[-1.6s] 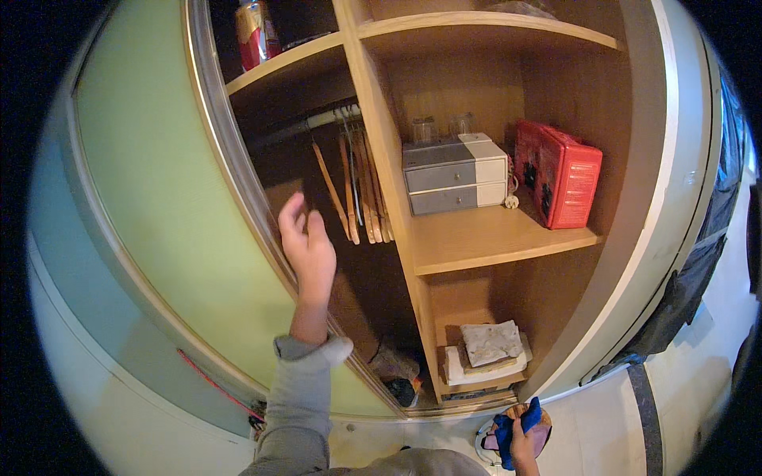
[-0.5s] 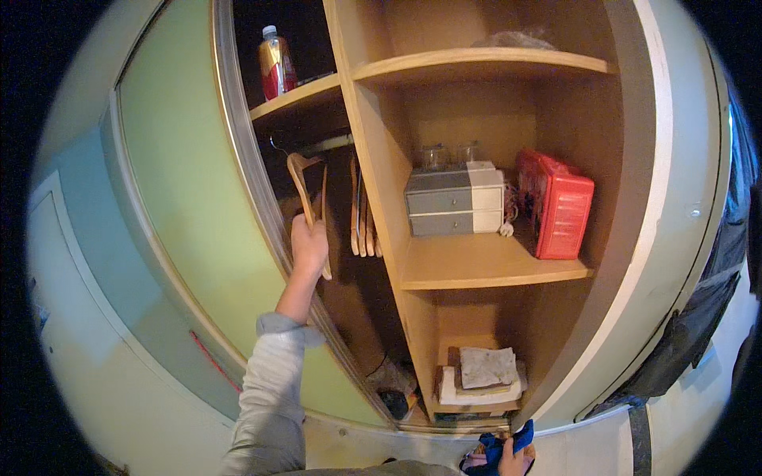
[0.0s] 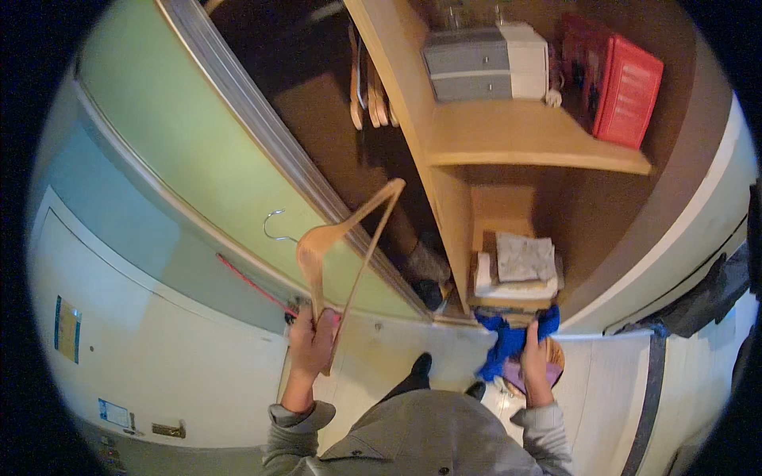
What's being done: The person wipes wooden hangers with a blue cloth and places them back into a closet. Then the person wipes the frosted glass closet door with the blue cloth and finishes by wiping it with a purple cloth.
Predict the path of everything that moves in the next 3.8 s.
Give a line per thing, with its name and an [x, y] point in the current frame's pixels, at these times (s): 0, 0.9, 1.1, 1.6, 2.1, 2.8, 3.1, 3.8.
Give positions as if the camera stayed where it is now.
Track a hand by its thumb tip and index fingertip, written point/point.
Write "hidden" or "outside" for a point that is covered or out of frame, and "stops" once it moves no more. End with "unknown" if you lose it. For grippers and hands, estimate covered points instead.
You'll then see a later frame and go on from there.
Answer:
blue cloth: [512, 338] [476, 307] [539, 324] [444, 317] [479, 368] [546, 381] [462, 329] [507, 350]
wooden hanger: [333, 238] [425, 295] [430, 284] [467, 236] [470, 310] [457, 339] [448, 359] [443, 311]
left hand: [326, 312]/[326, 323] [376, 322]/[366, 322] [378, 312]/[370, 316] [436, 289]/[429, 298] [460, 334]/[464, 320] [448, 343]/[442, 329] [446, 357]/[442, 345] [426, 315]/[431, 307]
right hand: [537, 321]/[521, 322] [473, 321]/[481, 301] [542, 314]/[535, 315] [435, 313]/[425, 308] [484, 366]/[477, 363] [547, 375]/[538, 371] [453, 347]/[471, 337] [528, 338]/[511, 327]

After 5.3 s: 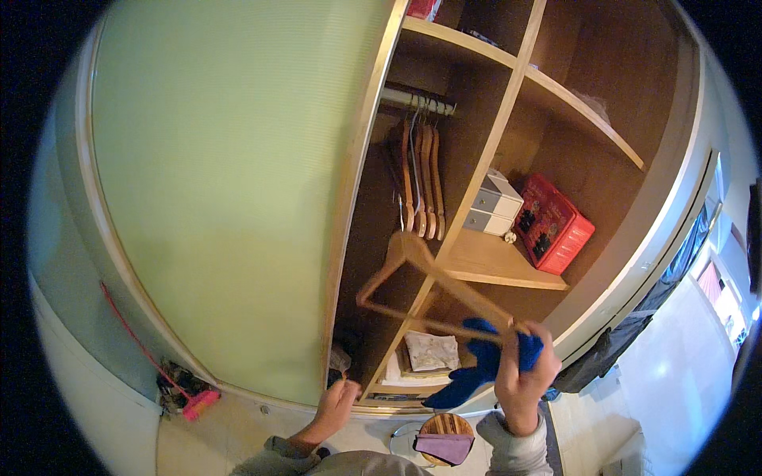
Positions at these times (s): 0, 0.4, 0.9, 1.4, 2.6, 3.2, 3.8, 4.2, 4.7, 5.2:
blue cloth: [486, 361] [434, 223] [412, 220] [403, 269] [423, 441] [443, 466] [444, 471] outside outside outside
wooden hanger: [419, 262] [415, 139] [409, 145] [395, 186] [395, 186] [395, 186] [395, 186] hidden hidden hidden
green frosted glass sliding door: [232, 196] [232, 196] [232, 196] [232, 196] [232, 196] [245, 277] [275, 285] [337, 295] [410, 300] [422, 284]
left hand: [355, 388]/[356, 388] [323, 411]/[324, 412] [296, 400]/[297, 402] [301, 400]/[302, 403] [311, 348]/[292, 331] [303, 323]/[290, 323] [329, 328]/[316, 328] [384, 338]/[373, 332] [438, 360]/[440, 341] [433, 363]/[428, 345]
right hand: [511, 337]/[522, 326] [458, 180]/[473, 178] [425, 177]/[445, 175] [407, 255]/[436, 244] [439, 425]/[429, 433] [458, 449]/[451, 457] [458, 453]/[451, 462] [454, 470]/outside outside outside

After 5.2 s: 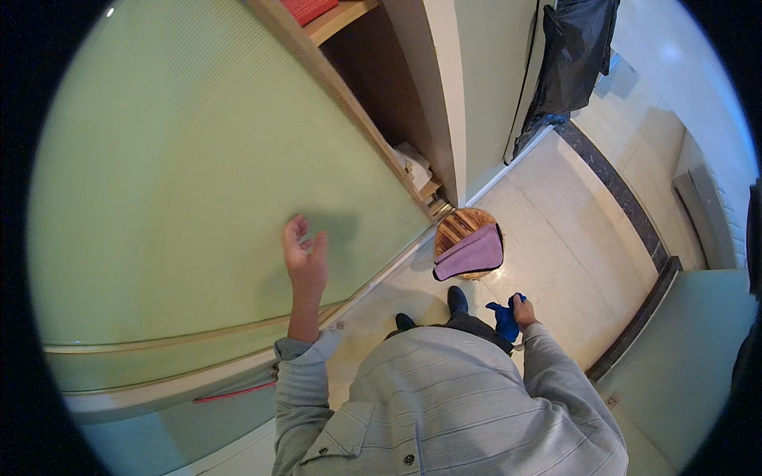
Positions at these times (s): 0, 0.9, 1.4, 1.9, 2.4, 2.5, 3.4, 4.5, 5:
blue cloth: [506, 319] [505, 301] [426, 272] [365, 317] [332, 312] [325, 310] [355, 308] [360, 306] [351, 302]
green frosted glass sliding door: [226, 190] [220, 242] stops
left hand: [321, 234]/[302, 220] [331, 277]/[316, 265] [367, 310]/[365, 300] [353, 317]/[355, 312] [306, 311]/[305, 305] [301, 311]/[301, 297] [333, 316]/[331, 306] [325, 316]/[326, 305] [319, 321]/[313, 306]
right hand: [514, 294]/[511, 304] [509, 286]/[514, 297] [442, 246]/[430, 259] [372, 320]/[365, 311] [355, 313]/[354, 300] [350, 319]/[348, 304] [379, 285]/[375, 285] [391, 282]/[392, 287] [393, 286]/[389, 276]

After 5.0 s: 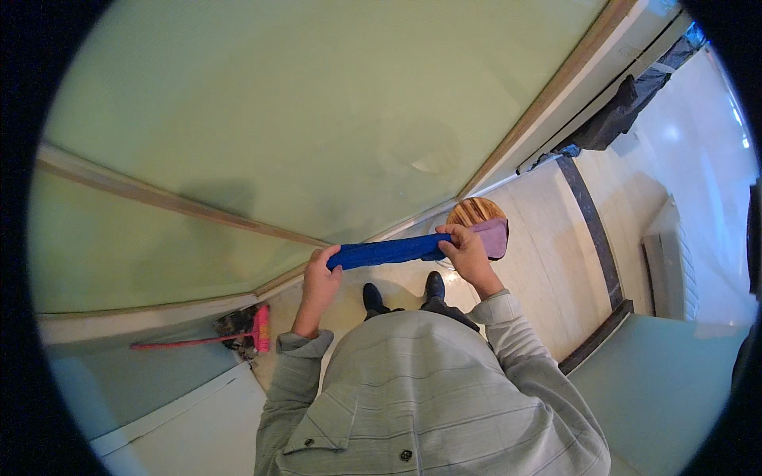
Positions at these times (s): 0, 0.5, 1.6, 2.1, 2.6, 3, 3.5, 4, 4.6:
blue cloth: [388, 251] [390, 260] [404, 283] [390, 272] [392, 283] [389, 263] [385, 265] [393, 230] [504, 98]
left hand: [338, 267]/[336, 248] [335, 275]/[339, 264] [367, 298]/[369, 282] [351, 280]/[349, 253] [343, 292]/[346, 282] [339, 270]/[352, 263] [385, 285]/[394, 271] [373, 299]/[374, 287] [342, 268]/[341, 251]
right hand: [440, 243]/[438, 232] [449, 263]/[446, 254] [443, 264]/[436, 264] [427, 281]/[425, 262] [439, 282]/[436, 273] [443, 244]/[441, 248] [401, 239]/[389, 256] [428, 209]/[402, 203] [524, 102]/[506, 83]

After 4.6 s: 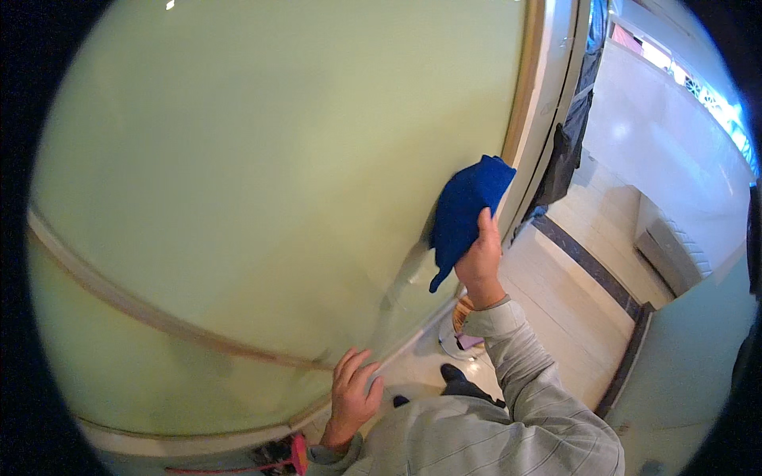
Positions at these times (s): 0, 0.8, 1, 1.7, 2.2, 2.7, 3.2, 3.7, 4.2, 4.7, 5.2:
blue cloth: [464, 212] [500, 52] [483, 131] [415, 110] [385, 44] [297, 0] [133, 74] [225, 328] [116, 167] [148, 189] [335, 125]
left hand: [378, 380]/[374, 367] [239, 328]/[185, 336] [245, 321]/[191, 332] [252, 328]/[201, 338] [269, 338]/[222, 343] [281, 345]/[230, 344] [308, 362]/[258, 349] [314, 378]/[270, 352] [305, 378]/[255, 358] [284, 310]/[214, 286] [363, 252]/[339, 199]
right hand: [479, 210]/[462, 197] [488, 66]/[500, 32] [471, 141]/[474, 111] [400, 153]/[383, 124] [357, 90]/[335, 32] [288, 38]/outside [149, 103]/[100, 76] [226, 353]/[197, 337] [146, 207]/[94, 172] [177, 244]/[140, 210] [356, 140]/[345, 101]

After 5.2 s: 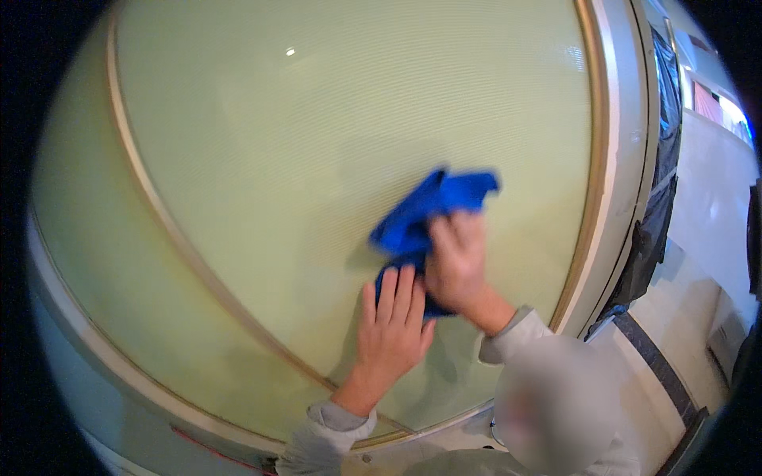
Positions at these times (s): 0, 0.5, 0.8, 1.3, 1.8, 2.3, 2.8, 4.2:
blue cloth: [423, 226] [452, 125] [458, 230] [521, 97] [548, 234] [561, 252] [550, 270] [513, 129]
left hand: [430, 326]/[418, 283] [469, 237]/[457, 174] [479, 310]/[469, 266] [527, 196]/[524, 139] [530, 318]/[529, 273] [539, 298]/[521, 260] [514, 317]/[507, 310] [499, 185]/[495, 121]
right hand: [436, 243]/[429, 214] [470, 139]/[474, 98] [477, 250]/[476, 225] [534, 104]/[536, 73] [559, 240]/[563, 220] [560, 238]/[557, 231] [566, 240]/[553, 237] [509, 160]/[531, 106]

